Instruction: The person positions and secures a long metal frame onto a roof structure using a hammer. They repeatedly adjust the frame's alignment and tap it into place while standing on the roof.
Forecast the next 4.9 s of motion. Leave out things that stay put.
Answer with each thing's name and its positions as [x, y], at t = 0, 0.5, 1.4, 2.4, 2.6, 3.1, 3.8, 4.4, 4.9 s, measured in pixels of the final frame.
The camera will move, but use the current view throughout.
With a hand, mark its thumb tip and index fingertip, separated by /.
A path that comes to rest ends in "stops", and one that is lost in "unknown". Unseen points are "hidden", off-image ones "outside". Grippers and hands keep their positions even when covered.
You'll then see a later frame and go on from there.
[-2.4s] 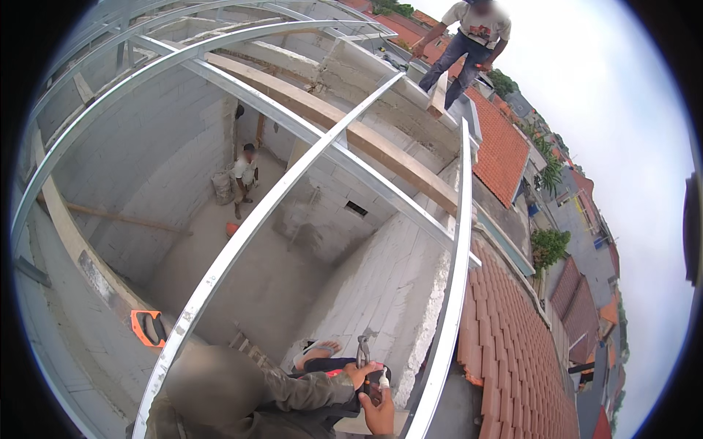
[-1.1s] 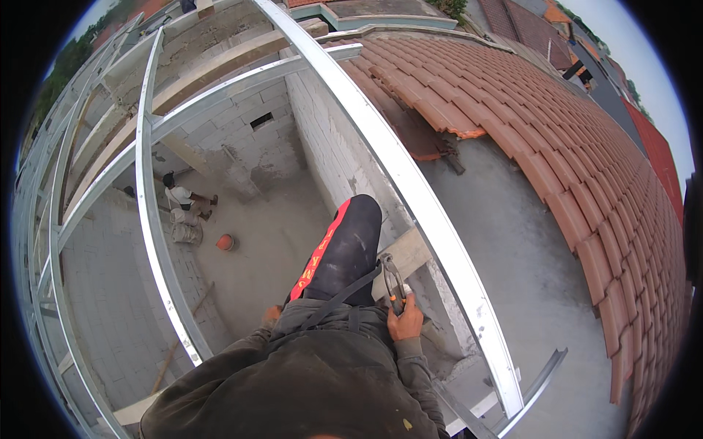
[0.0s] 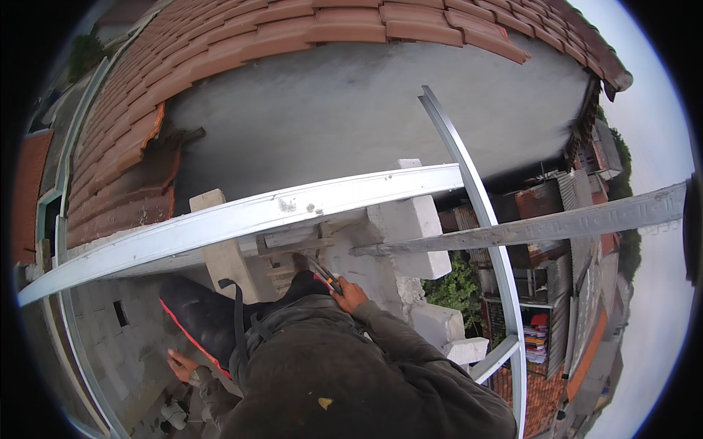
metal pincers with orange and black handles: [325, 274] [397, 290] [500, 211] [466, 188] [466, 191] [490, 206] [491, 213] [486, 182] [480, 179]
long silver metal beam: [258, 213] [269, 206] [275, 215] [300, 217] [298, 223] [310, 226] [312, 225] [300, 228] [293, 235]
left hand: [170, 350]/[170, 349] [267, 241]/[249, 189] [243, 246]/[234, 189] [245, 241]/[223, 219] [252, 239]/[232, 223] [280, 236]/[264, 223] [286, 231]/[269, 220] [113, 263]/[127, 280] [116, 261]/[119, 265]
right hand: [332, 293]/[337, 283] [384, 304]/[387, 302] [492, 212]/[489, 216] [460, 184]/[457, 185] [462, 187]/[459, 187] [480, 204]/[479, 204] [482, 214]/[481, 214] [463, 179]/[481, 184] [455, 179]/[477, 180]

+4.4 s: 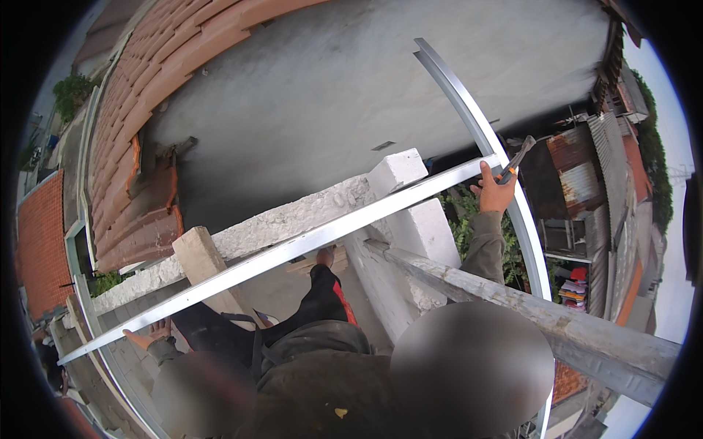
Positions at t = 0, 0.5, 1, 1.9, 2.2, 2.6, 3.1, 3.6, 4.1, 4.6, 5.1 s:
metal pincers with orange and black handles: [512, 165] [504, 158] [505, 149] hidden hidden hidden hidden hidden [527, 184] [532, 184] [513, 178]
long silver metal beam: [291, 248] [289, 250] [280, 256] [185, 283] [191, 281] [193, 283] [190, 274] [189, 279] [291, 247] [282, 253] [271, 256]
left hand: [125, 327]/[144, 328] [131, 313]/[136, 311] [135, 314]/[143, 311] [145, 295]/[159, 289] [151, 301]/[165, 300] [152, 299]/[166, 299] [145, 285]/[159, 283] [144, 286]/[154, 283] [137, 290]/[147, 290] stops
right hand: [481, 164]/[506, 165] [472, 161]/[500, 158] [481, 155]/[501, 150] [422, 106]/[425, 93] [462, 135]/[464, 123] [473, 145]/[475, 132] [489, 158]/[492, 146] [479, 169]/[487, 155] [511, 183]/[525, 184] [516, 184]/[530, 181] [496, 183]/[509, 178]

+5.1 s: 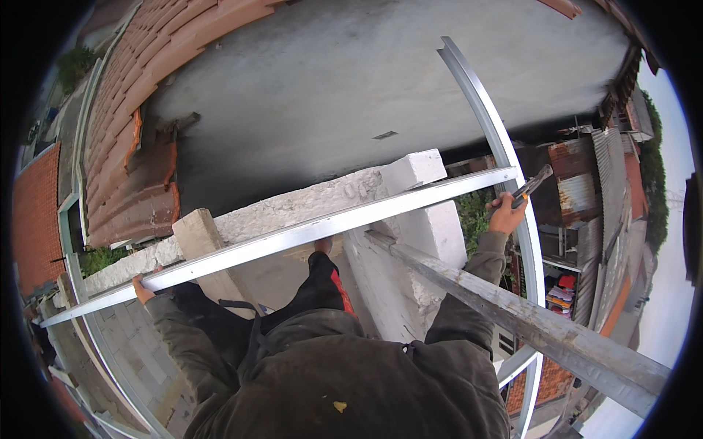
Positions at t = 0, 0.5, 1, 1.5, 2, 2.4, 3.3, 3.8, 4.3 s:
metal pincers with orange and black handles: [525, 190] [524, 189] [543, 215] [525, 200] [514, 170] [517, 177] [516, 229] [503, 218] [503, 218]
long silver metal beam: [275, 241] [272, 242] [299, 234] [336, 215] [351, 210] [344, 217] [279, 240] stops
left hand: [138, 273]/[142, 270] [137, 272]/[141, 271] [162, 266]/[135, 253] [293, 247]/[278, 226] [288, 246]/[276, 226] [292, 247]/[281, 229] [492, 97]/[467, 105] [501, 138]/[491, 144] [508, 141]/[491, 147]
right hand: [509, 193]/[520, 190] [508, 194]/[517, 189] [527, 214]/[533, 212] [506, 204]/[521, 202] [496, 178]/[510, 176] [496, 182]/[509, 181] [503, 229]/[504, 231] [487, 223]/[488, 223] [482, 225]/[488, 224]

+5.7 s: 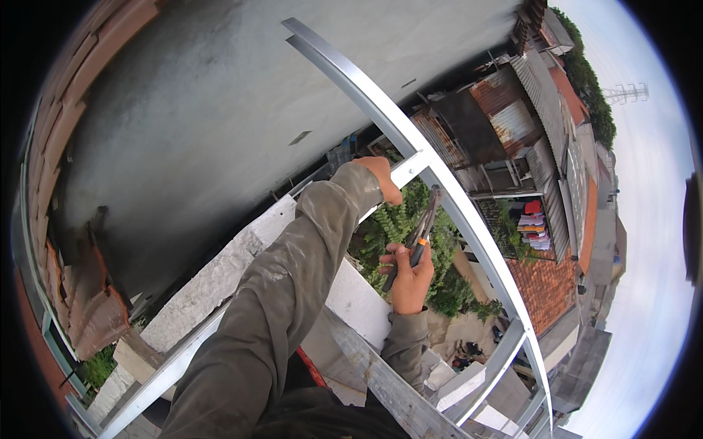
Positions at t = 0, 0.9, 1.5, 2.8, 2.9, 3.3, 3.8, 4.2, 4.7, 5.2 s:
metal pincers with orange and black handles: [422, 230] [479, 222] [434, 211] [442, 210] [434, 212] [437, 206] [435, 204] [434, 206] [464, 193] [470, 194]
long silver metal beam: [198, 340] [220, 328] [218, 333] [201, 341] [201, 340] [200, 341] [196, 344] [194, 345] [193, 346] [190, 350]
left hand: [391, 200]/[376, 186] [418, 172]/[378, 142] [417, 123]/[392, 126] [403, 181]/[394, 176] stops
right hand: [403, 248]/[412, 234] [463, 235]/[454, 239] [433, 232]/[431, 226] [441, 233]/[438, 226] [436, 232]/[433, 222] [440, 227]/[448, 206] [434, 227]/[440, 209] [435, 228]/[434, 218] [452, 204]/[452, 196] [459, 201]/[460, 196]

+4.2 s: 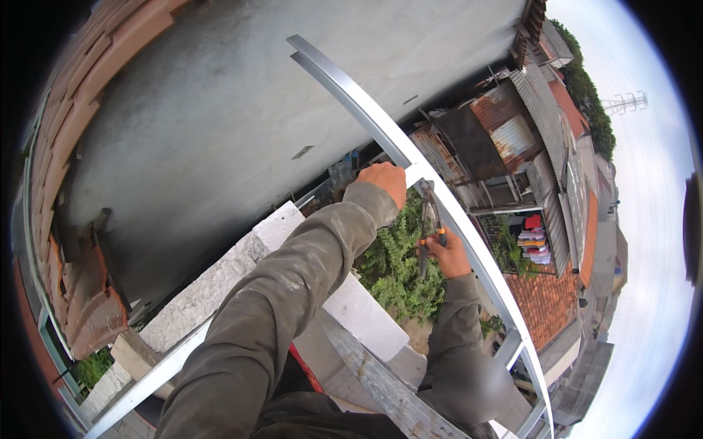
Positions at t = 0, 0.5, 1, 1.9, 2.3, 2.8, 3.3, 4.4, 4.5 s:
metal pincers with orange and black handles: [429, 217] [458, 204] [464, 205] [463, 206] [464, 203] [464, 206] [465, 208] [461, 203] [461, 201]
long silver metal beam: [193, 344] [192, 343] [189, 347] [154, 384] [274, 291] [272, 284] [248, 315] [347, 220] [347, 220]
left hand: [400, 197]/[390, 188] [400, 196]/[391, 188] [399, 196]/[389, 189] [400, 201]/[389, 196] [276, 286]/[239, 228] [225, 341]/[230, 313] [215, 355]/[216, 321] [389, 106]/[360, 129] [386, 104]/[361, 128]
right hand: [430, 238]/[429, 228] [446, 214]/[447, 207] [453, 212]/[454, 207] [453, 208]/[454, 203] [452, 208]/[455, 202] [452, 207]/[456, 201] [456, 209]/[457, 204] [450, 206]/[455, 200] [449, 206]/[454, 199]

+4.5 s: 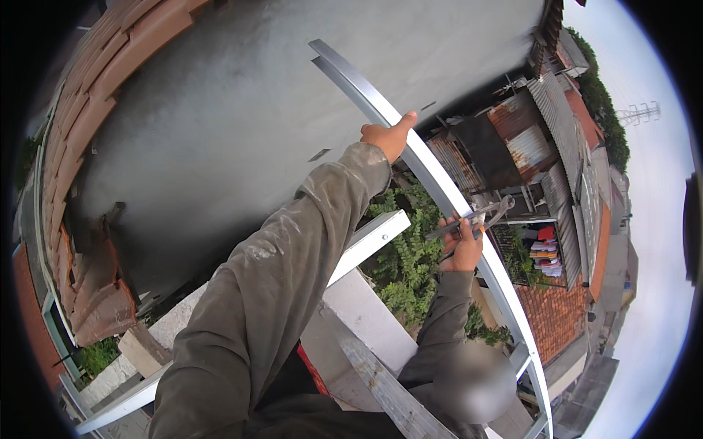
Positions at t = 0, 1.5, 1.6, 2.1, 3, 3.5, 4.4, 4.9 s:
metal pincers with orange and black handles: [479, 217] [434, 228] [436, 227] [434, 226] [441, 215] stops
left hand: [411, 118]/[385, 141] [413, 130]/[411, 141] [414, 130]/[411, 141] [414, 130]/[409, 142] [423, 134]/[410, 147] [428, 143]/[420, 149] stops
right hand: [467, 221]/[472, 214] [426, 244]/[426, 241] [426, 245]/[424, 244] [426, 241]/[426, 236] [430, 231]/[439, 229] [440, 226]/[439, 243] [436, 218]/[434, 235] [437, 225]/[438, 238]

